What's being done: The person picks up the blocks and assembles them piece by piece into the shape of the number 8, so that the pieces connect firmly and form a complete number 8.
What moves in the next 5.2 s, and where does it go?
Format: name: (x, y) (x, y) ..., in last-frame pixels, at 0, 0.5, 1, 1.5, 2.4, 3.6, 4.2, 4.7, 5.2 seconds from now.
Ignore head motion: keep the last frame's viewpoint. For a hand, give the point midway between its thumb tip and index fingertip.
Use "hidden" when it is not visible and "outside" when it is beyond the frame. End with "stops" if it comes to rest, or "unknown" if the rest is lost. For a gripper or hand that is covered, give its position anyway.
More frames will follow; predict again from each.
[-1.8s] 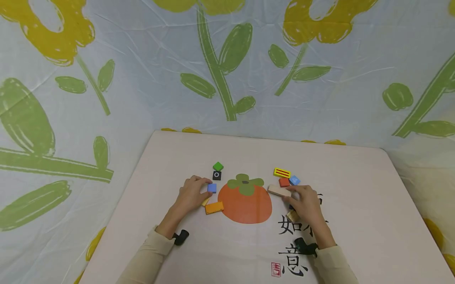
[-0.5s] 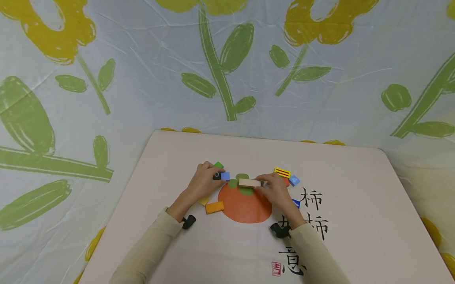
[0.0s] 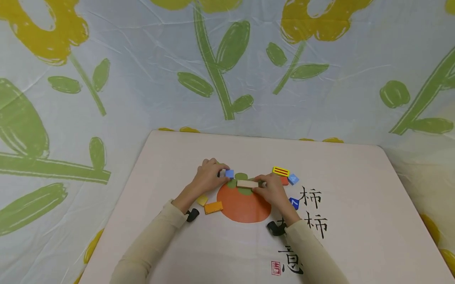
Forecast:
left hand: (230, 176) (233, 177) (235, 177) (235, 177) (235, 177) (232, 176) (208, 179) (200, 200) (201, 203)

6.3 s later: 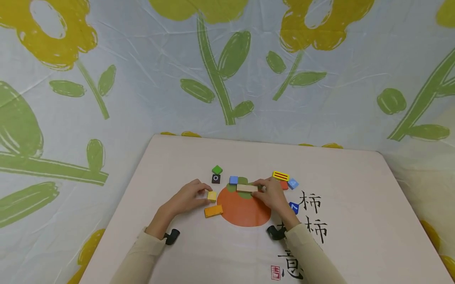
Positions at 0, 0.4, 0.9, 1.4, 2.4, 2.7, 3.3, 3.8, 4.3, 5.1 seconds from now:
yellow cube: (212, 196) (228, 194) (233, 195) stops
left hand: (211, 199) (227, 198) (232, 198) stops
right hand: (253, 191) (253, 191) (253, 191) (253, 190) (253, 191) (253, 190) (258, 187) (274, 186) (293, 194) (298, 208)

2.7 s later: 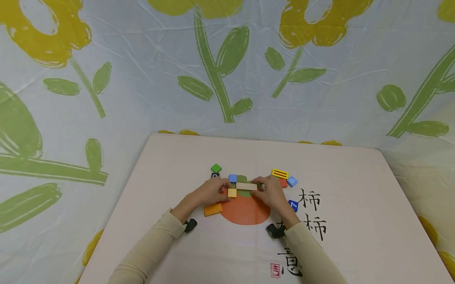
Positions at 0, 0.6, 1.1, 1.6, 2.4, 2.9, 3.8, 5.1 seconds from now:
dark blue cube with white 7: (294, 205) (294, 205) (294, 205) (294, 205) (294, 205) (293, 207) (289, 197) (260, 179)
right hand: (252, 189) (257, 185) (273, 184) (292, 193) (298, 206) (296, 209) (294, 200) (264, 180)

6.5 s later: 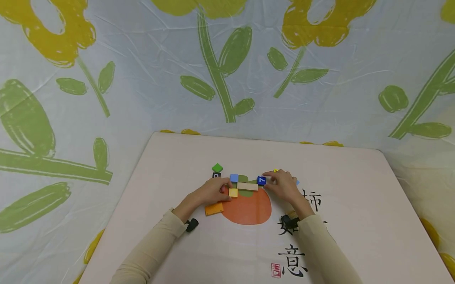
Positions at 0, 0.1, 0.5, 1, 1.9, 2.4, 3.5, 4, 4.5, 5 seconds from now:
light blue cube with white number: (297, 181) (297, 181) (297, 181) (297, 181) (294, 181) (294, 182) (293, 181) (290, 181) (277, 184) (267, 189)
right hand: (265, 181) (266, 180) (274, 180) (284, 181) (298, 181) (299, 185) (298, 184) (295, 183) (282, 187) (271, 193)

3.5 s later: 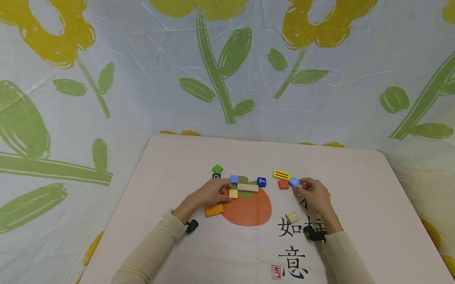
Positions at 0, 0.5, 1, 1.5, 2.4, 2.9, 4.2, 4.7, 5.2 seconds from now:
light blue cube with white number: (294, 182) (291, 183) (278, 186) (268, 192) (263, 197) stops
right hand: (299, 186) (296, 184) (282, 189) (272, 195) (267, 199) stops

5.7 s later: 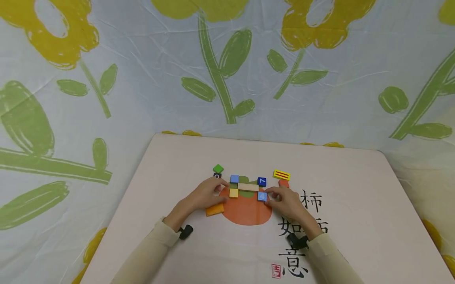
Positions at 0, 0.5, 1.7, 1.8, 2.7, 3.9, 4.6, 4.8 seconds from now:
black cube with white O: (218, 176) (218, 176) (217, 178) (217, 178) (230, 199) (231, 205) stops
left hand: (229, 195) (216, 184) (216, 179) (216, 179) (228, 202) (229, 208) stops

